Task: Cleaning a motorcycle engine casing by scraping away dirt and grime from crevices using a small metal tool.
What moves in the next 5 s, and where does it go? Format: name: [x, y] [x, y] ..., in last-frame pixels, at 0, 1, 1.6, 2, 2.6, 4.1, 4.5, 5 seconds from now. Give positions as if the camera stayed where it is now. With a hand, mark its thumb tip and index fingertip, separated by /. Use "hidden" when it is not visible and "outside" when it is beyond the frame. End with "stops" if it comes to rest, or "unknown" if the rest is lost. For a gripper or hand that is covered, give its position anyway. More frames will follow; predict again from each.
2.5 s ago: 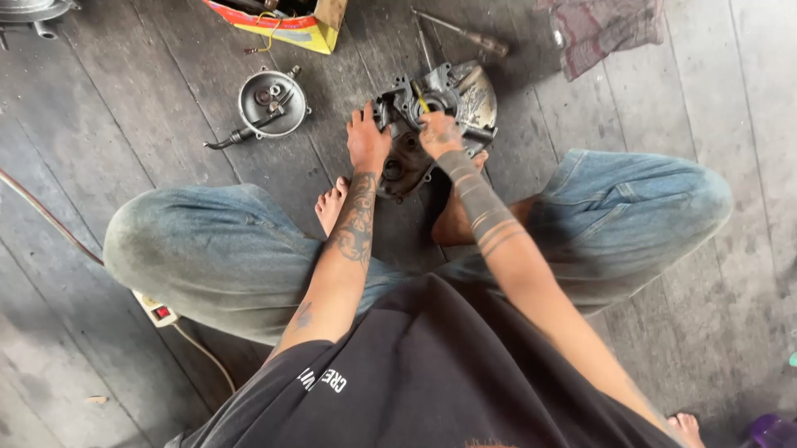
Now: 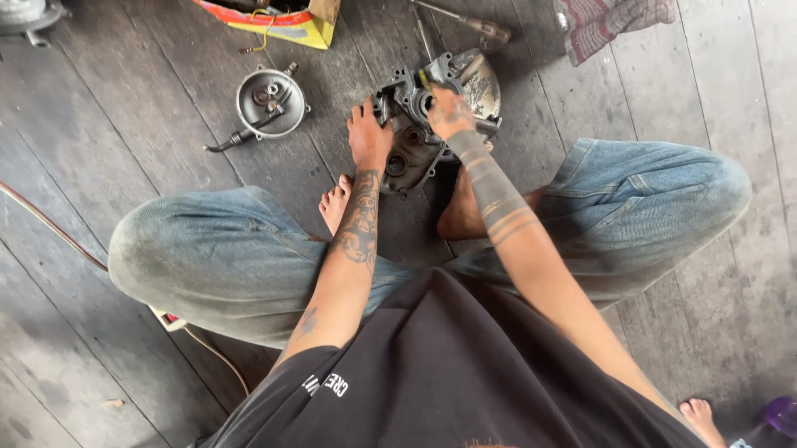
right hand: [451, 90]/[445, 80] [436, 100]/[435, 87] [428, 108]/[428, 90] [423, 108]/[419, 106] [419, 107]/[422, 98] [432, 116]/[430, 86] [435, 105]/[429, 91] [424, 94]/[422, 77]

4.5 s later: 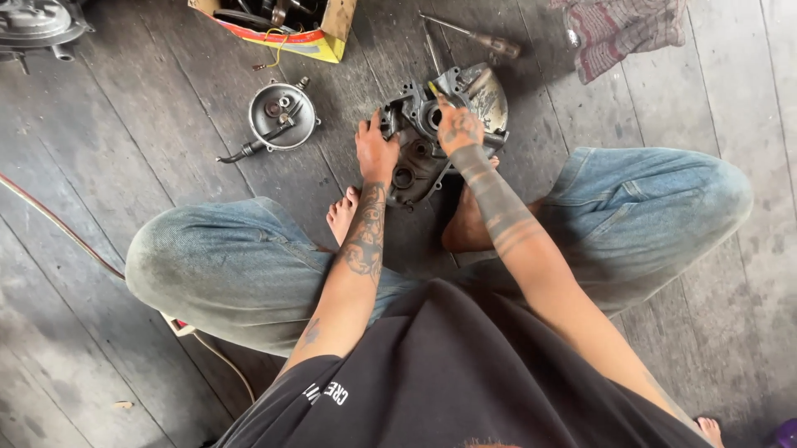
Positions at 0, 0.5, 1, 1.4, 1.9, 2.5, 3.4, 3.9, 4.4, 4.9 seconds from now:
small yellow-handled wire brush: [437, 93] [430, 81] [429, 90] [426, 89] [432, 97] [420, 96] [431, 98] [426, 80] [430, 84] [461, 28]
right hand: [444, 117]/[439, 103] [434, 106]/[433, 89] [430, 106]/[437, 100] [439, 112]/[438, 98] [437, 117]/[438, 100] [425, 115]/[430, 93] [437, 114]/[436, 98] [450, 99]/[443, 86] [439, 96]/[436, 78] [472, 52]/[465, 26]

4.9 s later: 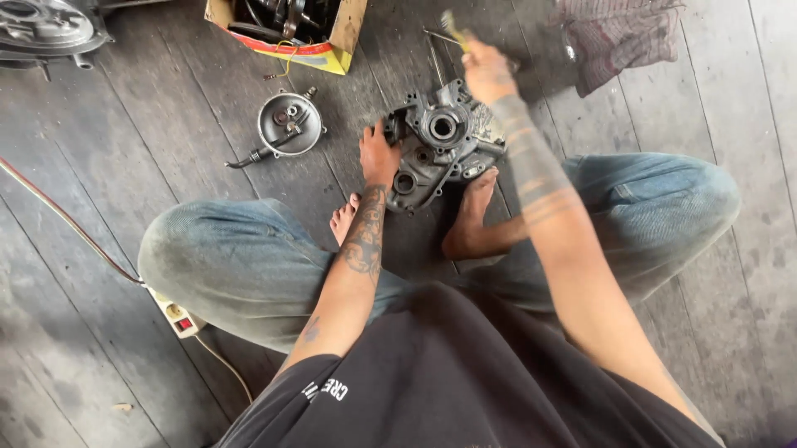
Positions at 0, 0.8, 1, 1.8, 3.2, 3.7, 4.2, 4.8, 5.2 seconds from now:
small yellow-handled wire brush: [457, 35] [427, 91] [449, 75] [439, 97] [452, 92] [444, 82] [445, 81] [449, 88] [438, 94]
right hand: [469, 58]/[462, 33] [437, 107]/[432, 100] [456, 96]/[449, 86] [452, 114]/[440, 108] [456, 111]/[456, 94] [449, 110]/[456, 97] [451, 99]/[462, 91] [459, 107]/[460, 101] [448, 93]/[445, 92]

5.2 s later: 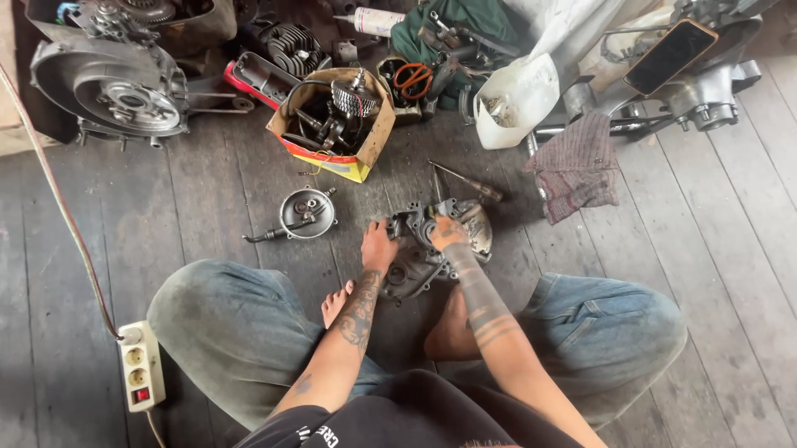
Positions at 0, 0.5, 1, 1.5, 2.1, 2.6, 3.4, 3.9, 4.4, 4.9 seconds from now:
right hand: [440, 215]/[437, 215] [427, 227]/[436, 212] [427, 224]/[435, 224] [427, 227]/[442, 221] [436, 217]/[444, 221] [431, 226]/[438, 220] [428, 220]/[430, 216] [436, 226]/[438, 228] [463, 234]/[466, 228] [453, 239]/[446, 224]

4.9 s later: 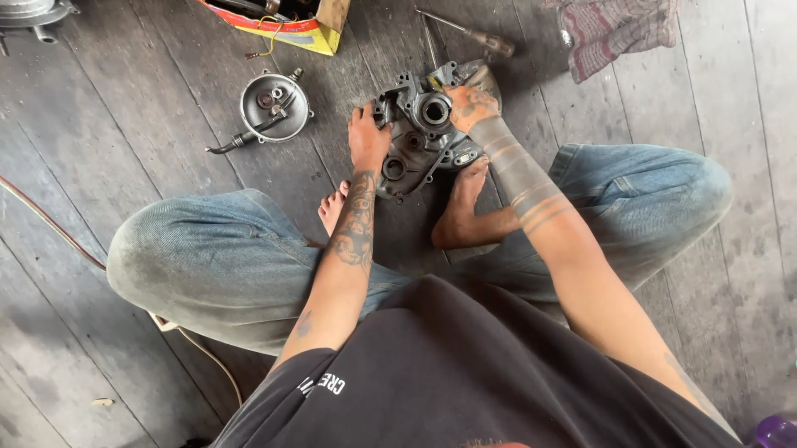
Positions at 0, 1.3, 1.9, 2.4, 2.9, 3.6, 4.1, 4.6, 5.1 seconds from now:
small yellow-handled wire brush: [438, 86] [427, 94] [423, 80] [413, 76] [418, 82] [427, 86] [433, 104] [429, 112] [426, 89]
right hand: [454, 107]/[445, 87] [432, 123]/[431, 100] [416, 99]/[425, 93] [417, 99]/[422, 95] [424, 97]/[423, 94] [429, 91]/[434, 86] [434, 117]/[437, 100] [418, 129]/[437, 110] [414, 113]/[429, 104]

